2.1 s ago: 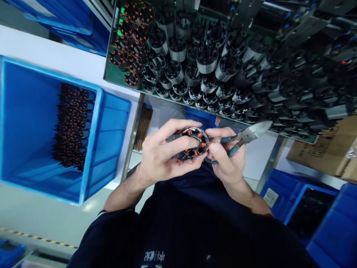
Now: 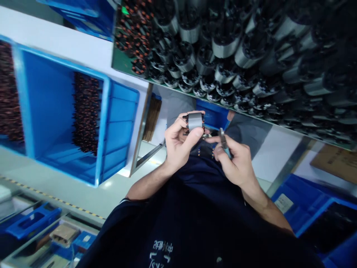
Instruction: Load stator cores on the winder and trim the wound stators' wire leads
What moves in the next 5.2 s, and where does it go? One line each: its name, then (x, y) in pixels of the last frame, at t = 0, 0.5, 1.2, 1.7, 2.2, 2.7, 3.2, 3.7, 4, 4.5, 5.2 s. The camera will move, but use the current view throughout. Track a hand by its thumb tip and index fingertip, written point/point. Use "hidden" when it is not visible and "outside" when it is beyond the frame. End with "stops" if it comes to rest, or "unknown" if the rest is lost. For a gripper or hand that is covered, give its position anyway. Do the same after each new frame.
teal-handled wire cutters: (224, 141) (218, 140) (206, 144) (227, 149) (271, 154) (279, 163) (251, 136) (268, 139) (272, 139) (218, 151) (218, 153)
copper-wound stator: (195, 123) (59, 136) hidden hidden hidden hidden hidden hidden hidden hidden hidden
copper-wound stator: (139, 66) (139, 66) (139, 66) (134, 68) (180, 128) (206, 141) (203, 136) (206, 132) (200, 128) (201, 129) (204, 135)
left hand: (200, 131)/(198, 130) (78, 133)/(73, 136) (94, 106)/(92, 97) (146, 74)/(140, 71) (207, 159)/(185, 134) (231, 166)/(215, 145) (217, 165)/(211, 141) (205, 146)/(203, 146) (207, 135)/(203, 140) (208, 142)/(208, 136) (219, 153)/(204, 147)
right hand: (219, 149)/(209, 144) (210, 148)/(208, 143) (198, 150)/(197, 145) (220, 152)/(216, 146) (219, 144)/(216, 136) (215, 156)/(222, 149) (216, 152)/(217, 152) (235, 161)/(239, 165) (234, 150)/(232, 147) (211, 156)/(208, 154) (210, 159)/(204, 154)

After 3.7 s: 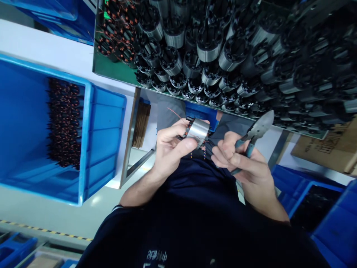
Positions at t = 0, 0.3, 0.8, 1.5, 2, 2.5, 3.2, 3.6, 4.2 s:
teal-handled wire cutters: (254, 134) (257, 134) (209, 150) (210, 152) (208, 154) (211, 151) (207, 130) (197, 129) (193, 141)
copper-wound stator: (197, 132) (191, 129) (192, 130) (196, 136) (192, 132) (196, 133) (72, 135) (66, 143) hidden
left hand: (197, 146)/(195, 147) (199, 135)/(194, 140) (200, 142)/(199, 136) (211, 151)/(196, 148) (208, 145)/(193, 143) (212, 145)/(197, 145) (88, 140)/(92, 141) (86, 136)/(79, 144) (65, 96)/(62, 88)
right hand: (227, 157)/(231, 161) (225, 148)/(223, 144) (204, 156)/(200, 154) (203, 158)/(197, 155) (202, 164)/(199, 164) (206, 161)/(206, 166) (202, 137)/(200, 135) (194, 139)/(191, 136) (191, 148)/(188, 147)

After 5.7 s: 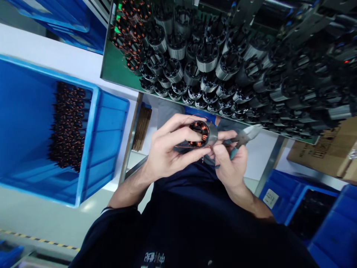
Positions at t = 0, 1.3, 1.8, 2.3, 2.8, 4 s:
teal-handled wire cutters: (242, 138) (250, 137) (237, 145) (209, 151) (253, 136) (215, 134)
copper-wound stator: (202, 135) (194, 129) (187, 127) (194, 132) (183, 126) (150, 122)
left hand: (212, 156)/(204, 145) (203, 149)/(195, 141) (195, 137)/(185, 141) (206, 143)/(193, 142) (192, 137)/(183, 136) (153, 127)/(148, 132)
right hand: (215, 145)/(211, 144) (227, 162)/(232, 163) (217, 155)/(212, 154) (203, 156)/(203, 158) (234, 145)/(229, 140) (209, 143)/(204, 142)

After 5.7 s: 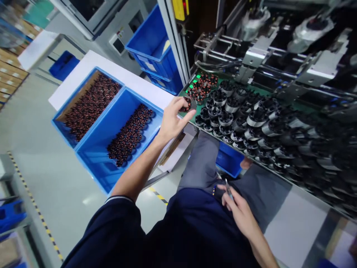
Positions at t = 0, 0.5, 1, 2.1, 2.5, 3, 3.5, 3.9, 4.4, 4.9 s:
teal-handled wire cutters: (229, 191) (293, 199) (272, 185) (244, 188) (245, 189) (238, 177) (235, 178) (227, 181) (216, 188) (246, 188)
copper-wound stator: (188, 105) (232, 171) (232, 166) (239, 167) (239, 168) (211, 155) (133, 127) (140, 132) hidden hidden
copper-wound stator: hidden (192, 94) (192, 94) (192, 94) (192, 94) (192, 94) (192, 94) (192, 94) (188, 93) (209, 128)
left hand: (197, 113)/(190, 113) (248, 189)/(237, 176) (241, 176)/(236, 169) (248, 178)/(236, 177) (245, 179)/(238, 178) (215, 156)/(210, 160) (144, 129)/(142, 129) (145, 134)/(141, 130) (188, 103)/(192, 95) (219, 141)/(203, 134)
right hand: (223, 191)/(217, 187) (240, 184)/(245, 178) (245, 186)/(246, 190) (234, 190)/(234, 191) (235, 192)/(234, 191) (230, 181)/(225, 181) (227, 182)/(226, 182) (220, 184)/(218, 184) (211, 189)/(209, 190) (230, 183)/(223, 182)

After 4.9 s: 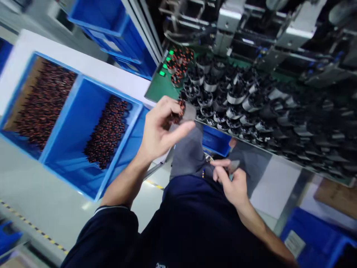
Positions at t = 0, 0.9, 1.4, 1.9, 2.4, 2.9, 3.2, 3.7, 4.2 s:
teal-handled wire cutters: (230, 168) (264, 163) (268, 160) (232, 173) (233, 172) (232, 170) (232, 169) (233, 161) (225, 160)
copper-wound stator: (183, 112) (215, 148) (217, 149) (224, 155) (227, 155) (225, 148) (224, 149) (215, 145) (103, 115)
left hand: (195, 126)/(179, 120) (225, 166)/(219, 157) (223, 154)/(219, 153) (235, 171)/(225, 168) (234, 169)/(228, 166) (231, 157)/(226, 159) (228, 158)/(222, 157) (220, 148)/(213, 153) (112, 116)/(111, 116)
right hand: (215, 166)/(209, 166) (239, 172)/(241, 176) (245, 168)/(239, 163) (221, 174)/(222, 172) (224, 175)/(225, 179) (223, 173)/(222, 173) (225, 172)/(224, 174) (226, 166)/(220, 167) (217, 164)/(216, 164)

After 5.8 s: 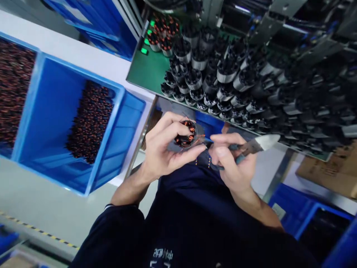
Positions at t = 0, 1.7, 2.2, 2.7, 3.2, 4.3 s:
teal-handled wire cutters: (251, 147) (214, 155) (219, 145) (221, 145) (205, 149) (242, 149)
copper-wound stator: (188, 134) (201, 135) (189, 127) (91, 99) (92, 94) hidden
copper-wound stator: (155, 42) (155, 42) (155, 42) (155, 42) (155, 42) (187, 116)
left hand: (205, 149)/(189, 140) (209, 147)/(210, 139) (193, 133)/(193, 133) (101, 100)/(101, 99) (98, 93)/(95, 90) (203, 135)/(185, 126)
right hand: (214, 147)/(208, 142) (205, 158)/(207, 159) (212, 151)/(205, 152) (211, 151)/(211, 151) (196, 153)/(196, 155) (214, 146)/(211, 142)

